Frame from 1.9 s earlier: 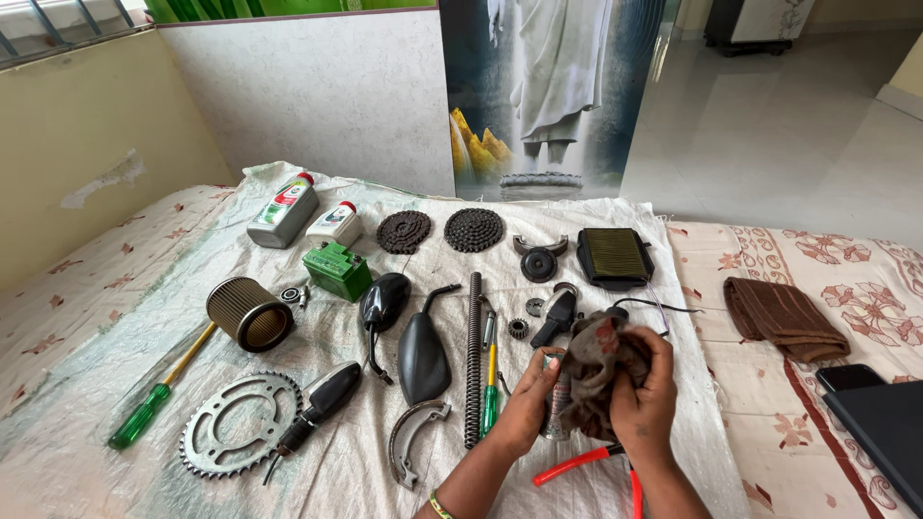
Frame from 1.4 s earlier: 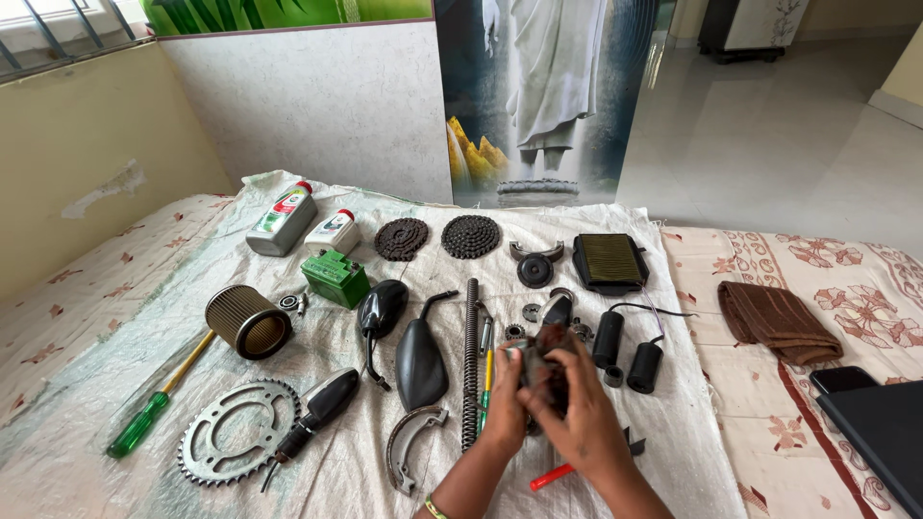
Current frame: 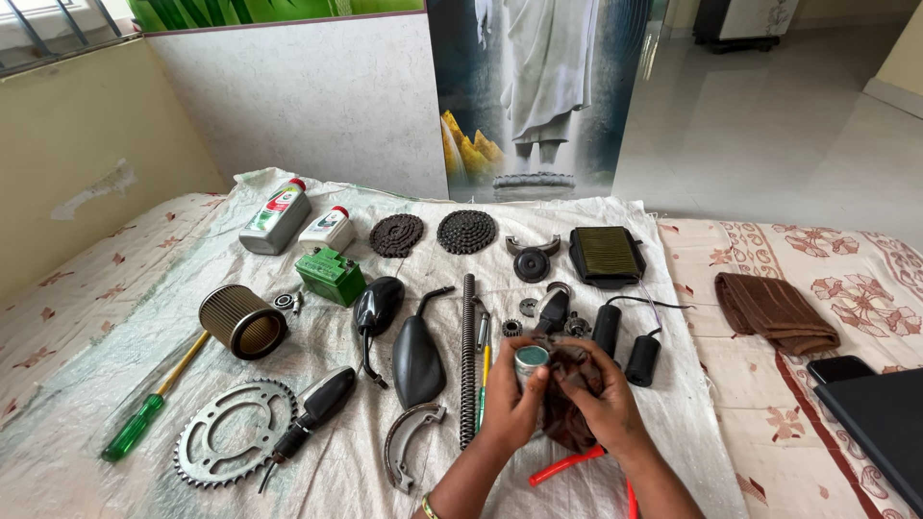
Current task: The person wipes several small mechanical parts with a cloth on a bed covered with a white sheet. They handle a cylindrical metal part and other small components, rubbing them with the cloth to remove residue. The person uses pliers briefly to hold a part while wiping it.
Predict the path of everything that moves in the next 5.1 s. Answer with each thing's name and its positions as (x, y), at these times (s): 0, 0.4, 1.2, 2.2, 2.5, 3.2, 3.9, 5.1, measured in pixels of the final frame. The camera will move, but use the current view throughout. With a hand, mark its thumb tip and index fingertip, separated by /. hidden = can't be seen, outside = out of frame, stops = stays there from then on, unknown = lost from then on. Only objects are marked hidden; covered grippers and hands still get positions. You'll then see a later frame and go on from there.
silver cylindrical capacitor with grey wire: (531, 369) (504, 371) (473, 358) (502, 363) (530, 382) (536, 390) (548, 371) (504, 356)
crumpled brown rag: (571, 392) (568, 382) (631, 357) (523, 370) (556, 371) (559, 371) (578, 383) (543, 411)
left hand: (543, 365)/(534, 344) (480, 342)/(487, 332) (432, 336)/(457, 326) (489, 340)/(510, 331) (522, 350)/(529, 329) (516, 342)/(538, 332) (534, 349)/(544, 332) (519, 352)/(500, 324)
right hand: (559, 378)/(557, 347) (563, 389)/(563, 350) (676, 341)/(658, 329) (528, 406)/(517, 356) (552, 390)/(549, 340) (561, 388)/(559, 343) (574, 372)/(575, 330) (533, 380)/(535, 346)

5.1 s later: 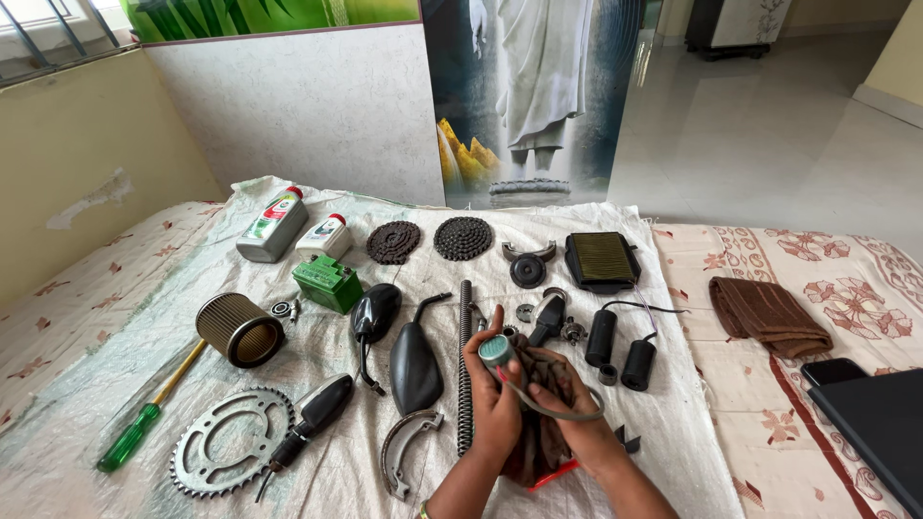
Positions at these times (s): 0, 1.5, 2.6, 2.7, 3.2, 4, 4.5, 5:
silver cylindrical capacitor with grey wire: (500, 363) (552, 393) (513, 352) (519, 355) (549, 375) (549, 376) (529, 389) hidden
crumpled brown rag: (539, 418) (575, 383) (548, 369) (554, 367) (580, 411) (577, 376) (555, 366) (576, 392)
left hand: (515, 359)/(497, 331) (565, 392)/(552, 361) (516, 351)/(510, 334) (522, 358)/(516, 338) (552, 376)/(542, 348) (551, 375)/(543, 351) (547, 373)/(524, 338) (568, 389)/(522, 327)
right hand: (529, 387)/(532, 353) (573, 388)/(573, 356) (538, 407)/(541, 351) (540, 403)/(546, 351) (574, 372)/(568, 360) (562, 375)/(564, 347) (553, 392)/(555, 345) (564, 391)/(567, 371)

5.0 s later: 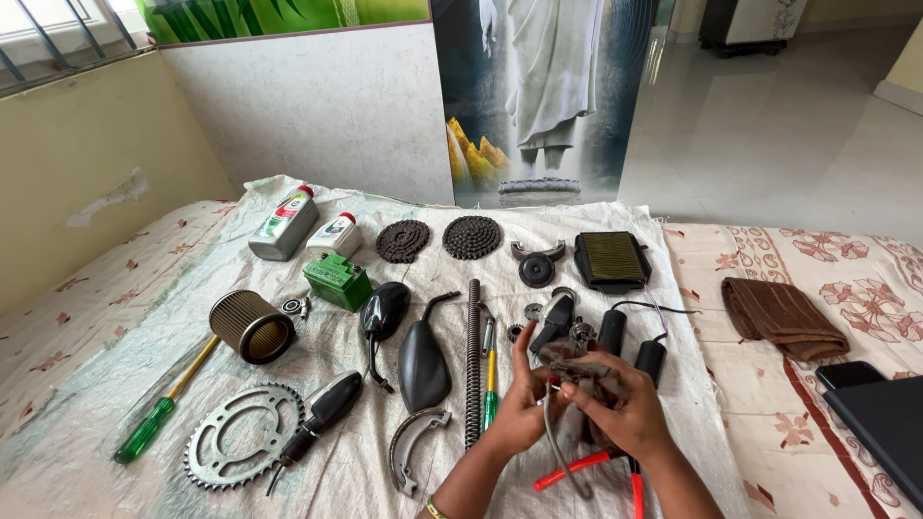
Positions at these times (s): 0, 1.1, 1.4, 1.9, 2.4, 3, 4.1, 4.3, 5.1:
silver cylindrical capacitor with grey wire: hidden (512, 349) (538, 386) (523, 352) (537, 356) (526, 354) (584, 430) (592, 440) (557, 396)
crumpled brown rag: (583, 389) (561, 386) (570, 372) (567, 376) (577, 396) (580, 402) (660, 372) (691, 362) (587, 379)
left hand: (574, 387)/(528, 324) (503, 341)/(485, 312) (554, 375)/(550, 344) (511, 342)/(505, 323) (546, 362)/(546, 330) (537, 357)/(513, 327) (599, 427)/(592, 377) (604, 444)/(606, 397) (579, 402)/(578, 373)
right hand: (570, 389)/(574, 368) (550, 389)/(555, 353) (559, 394)/(567, 344) (566, 399)/(563, 360) (570, 377)/(567, 350) (573, 378)/(576, 373) (700, 352)/(680, 337) (764, 362)/(741, 330) (577, 385)/(580, 357)

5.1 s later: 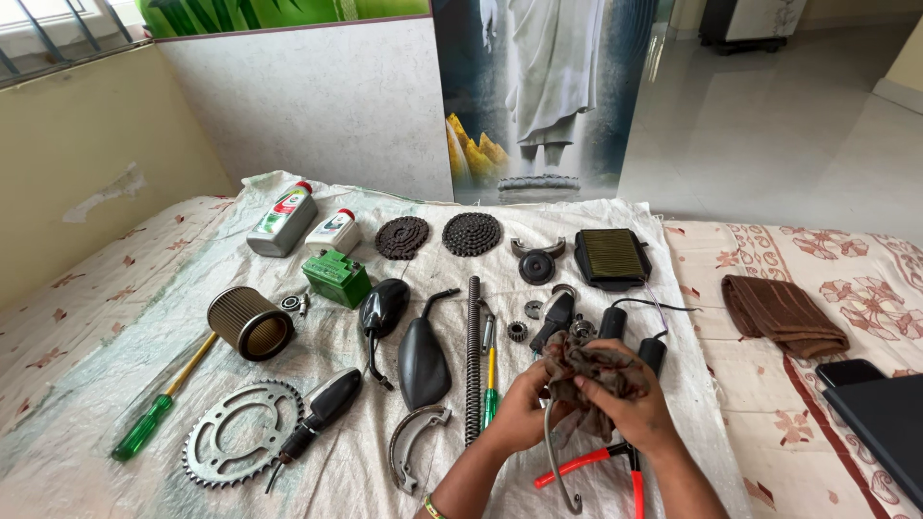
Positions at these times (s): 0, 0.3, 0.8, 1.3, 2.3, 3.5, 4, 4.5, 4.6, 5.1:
silver cylindrical capacitor with grey wire: (561, 395) (549, 380) (580, 401) (568, 390) (541, 368) (587, 368) (577, 389) (577, 389) (575, 389) (569, 384)
crumpled brown rag: (591, 378) (632, 375) (617, 369) (599, 391) (566, 410) (639, 350) (614, 378) (609, 371) (610, 375) (598, 364)
left hand: (583, 401)/(582, 372) (564, 375)/(556, 342) (594, 408)/(587, 383) (579, 404)/(565, 341) (540, 358)/(528, 330) (591, 395)/(580, 346) (586, 409)/(592, 359) (585, 405)/(586, 362) (587, 404)/(584, 361) (572, 385)/(574, 355)
right hand: (581, 384)/(584, 356) (631, 363)/(624, 341) (599, 376)/(600, 344) (590, 366)/(585, 357) (571, 384)/(559, 364) (622, 362)/(644, 334) (615, 355)/(605, 353) (611, 359)/(604, 353) (605, 362)/(604, 351) (588, 366)/(598, 347)

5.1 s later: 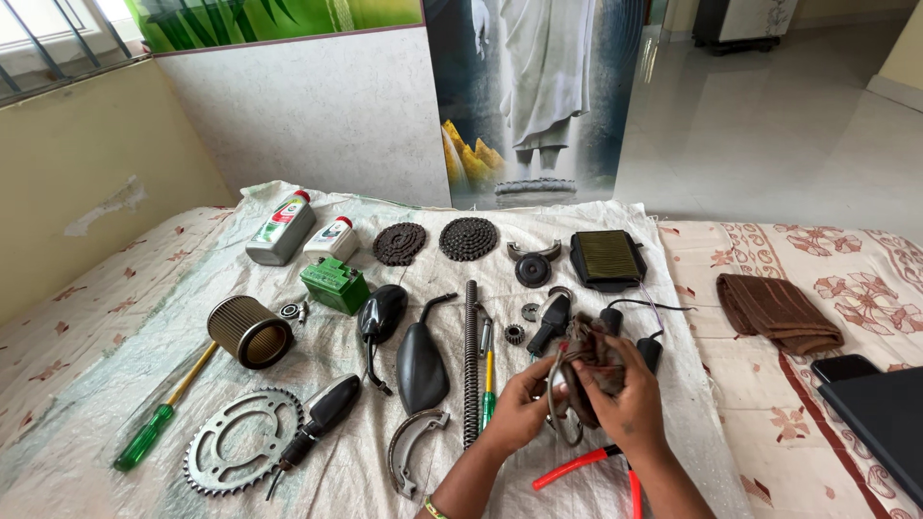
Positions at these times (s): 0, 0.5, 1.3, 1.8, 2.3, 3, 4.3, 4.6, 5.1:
silver cylindrical capacitor with grey wire: (565, 386) (554, 355) (575, 378) (574, 341) (585, 349) (557, 381) (482, 369) (512, 390) (518, 421)
crumpled brown rag: (593, 366) (574, 384) (610, 368) (581, 388) (597, 389) (615, 351) (603, 367) (624, 370) (574, 408)
left hand: (568, 387)/(569, 358) (548, 369)/(546, 342) (585, 402)/(576, 360) (557, 376)/(548, 357) (571, 387)/(568, 371) (564, 376)/(554, 356) (443, 343)/(468, 333) (484, 346)/(512, 349) (491, 357)/(530, 394)
right hand: (582, 368)/(592, 349) (569, 374)/(571, 350) (598, 365)/(601, 347) (572, 378)/(573, 367) (587, 379)/(589, 362) (631, 355)/(616, 346) (600, 370)/(612, 338) (621, 352)/(628, 336) (565, 398)/(561, 373)

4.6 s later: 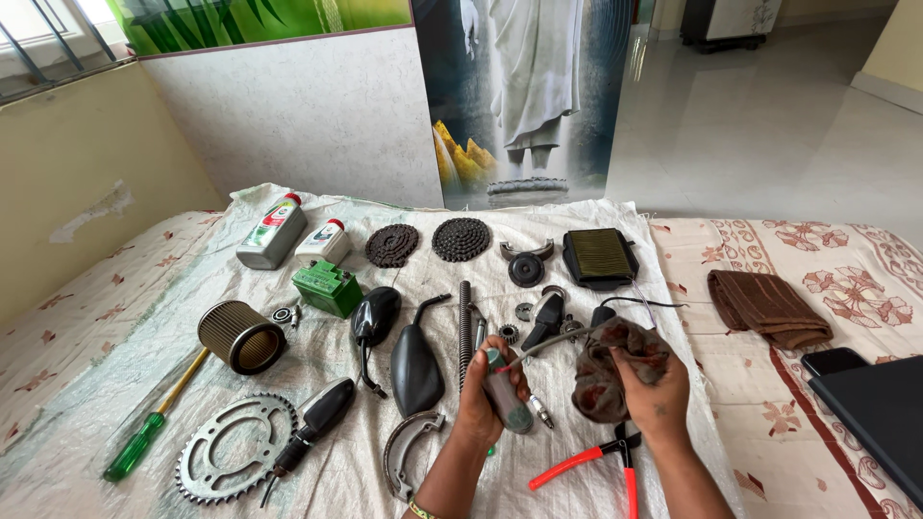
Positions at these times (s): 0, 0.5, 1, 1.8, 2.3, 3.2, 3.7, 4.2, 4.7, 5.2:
silver cylindrical capacitor with grey wire: (505, 392) (511, 423) (464, 385) (523, 410) (503, 400) (472, 384) (522, 435) (490, 394) (501, 404) (506, 428)
crumpled brown rag: (616, 369) (567, 408) (598, 376) (568, 397) (547, 412) (584, 379) (587, 392) (576, 399) (578, 416) (551, 401)
left hand: (476, 348)/(505, 351) (483, 360)/(522, 396) (415, 341)/(455, 353) (520, 354)/(537, 353) (498, 344)/(506, 344) (443, 334)/(453, 329) (517, 368)/(567, 371) (448, 338)/(491, 335) (485, 345)/(529, 347) (511, 378)/(560, 401)
right hand: (613, 351)/(619, 335) (558, 399)/(554, 373) (595, 364)/(597, 347) (558, 397)/(550, 371) (555, 397)/(537, 370) (595, 371)/(594, 351) (582, 375)/(576, 352) (573, 377)/(589, 355) (591, 416)/(581, 371) (564, 429)/(553, 372)

